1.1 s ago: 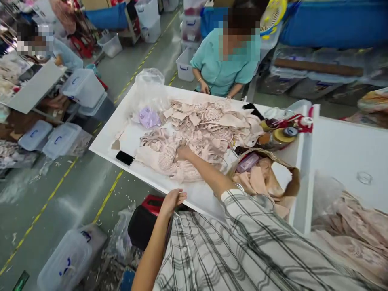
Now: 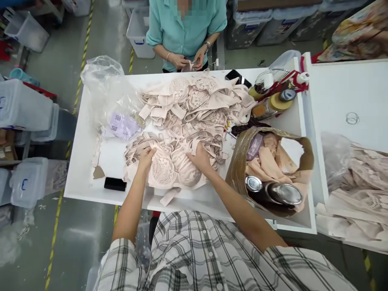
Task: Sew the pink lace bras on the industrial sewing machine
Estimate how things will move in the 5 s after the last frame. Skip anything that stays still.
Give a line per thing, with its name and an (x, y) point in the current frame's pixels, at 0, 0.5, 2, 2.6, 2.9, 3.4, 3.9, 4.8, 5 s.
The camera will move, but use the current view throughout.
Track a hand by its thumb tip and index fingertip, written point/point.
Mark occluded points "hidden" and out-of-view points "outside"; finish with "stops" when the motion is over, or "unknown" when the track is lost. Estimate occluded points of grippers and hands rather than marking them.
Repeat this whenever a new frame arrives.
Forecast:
stack of pink lace bras: (173, 164) (172, 158) (170, 151) stops
left hand: (156, 148)/(155, 151) (159, 132)/(158, 134) (164, 120)/(163, 121) (168, 119)/(168, 119) (168, 117)/(167, 117) (169, 116)/(169, 116) stops
right hand: (188, 153)/(194, 144) (192, 139)/(196, 136) (168, 110)/(170, 109) (170, 113)/(169, 113) stops

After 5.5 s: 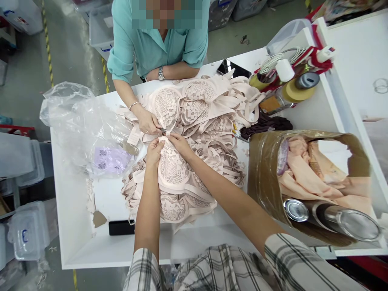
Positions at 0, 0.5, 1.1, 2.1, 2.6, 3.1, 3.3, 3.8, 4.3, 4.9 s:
stack of pink lace bras: (177, 184) (177, 183) (178, 183) (178, 183) (177, 184) (177, 184) (176, 183) (181, 182) (181, 182) (188, 167)
right hand: (167, 136)/(163, 135) (166, 136)/(163, 135) (167, 136)/(163, 135) (168, 133)/(168, 138) (169, 131)/(169, 136) (167, 132)/(168, 135) (167, 132)/(167, 134) (202, 124)/(203, 123) (200, 127)/(199, 124) (203, 128)/(203, 125)

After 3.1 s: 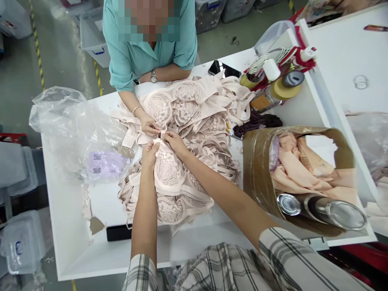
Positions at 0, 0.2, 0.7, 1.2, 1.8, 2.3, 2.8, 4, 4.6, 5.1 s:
stack of pink lace bras: (173, 186) (172, 185) (177, 184) (177, 183) (183, 168) (183, 166) (183, 169) (184, 172) stops
right hand: (161, 134)/(163, 137) (160, 134)/(161, 136) (195, 125)/(196, 124) (193, 128)/(192, 125) (196, 129)/(196, 126) (196, 128)/(195, 126) (196, 127)/(195, 125) stops

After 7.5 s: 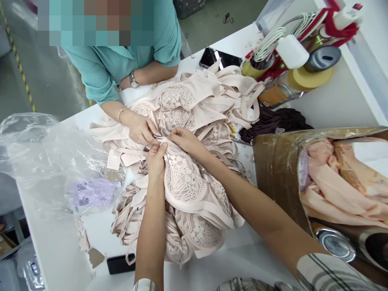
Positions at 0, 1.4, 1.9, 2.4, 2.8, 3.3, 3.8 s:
stack of pink lace bras: (185, 202) (186, 204) (182, 266) outside (174, 255) (188, 241) (203, 226)
left hand: (169, 142)/(165, 145) (172, 147)/(170, 145) (145, 253)/(144, 232) outside (158, 247)/(149, 229) unknown
right hand: (168, 137)/(173, 139) (170, 139)/(174, 143) (196, 260)/(202, 249) outside (184, 269)/(173, 245) outside outside

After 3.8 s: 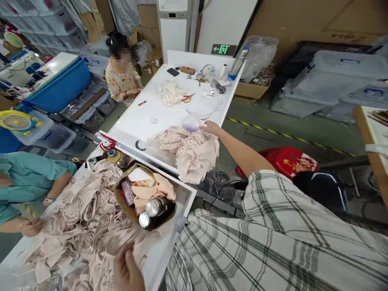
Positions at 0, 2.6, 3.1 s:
clear plastic bag with pink bra pieces: (187, 148) outside outside
right hand: (198, 128)/(204, 123) outside outside

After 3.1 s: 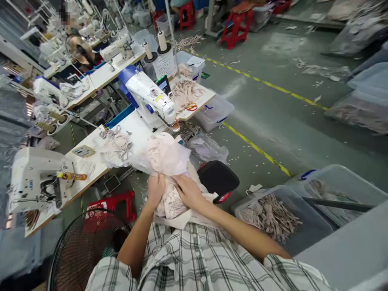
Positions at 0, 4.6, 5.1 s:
clear plastic bag with pink bra pieces: (165, 170) hidden (246, 191)
single pink bra piece: hidden (285, 204) (262, 178)
right hand: (178, 187)/(173, 177) (283, 207)/(279, 205) (247, 159)/(243, 159)

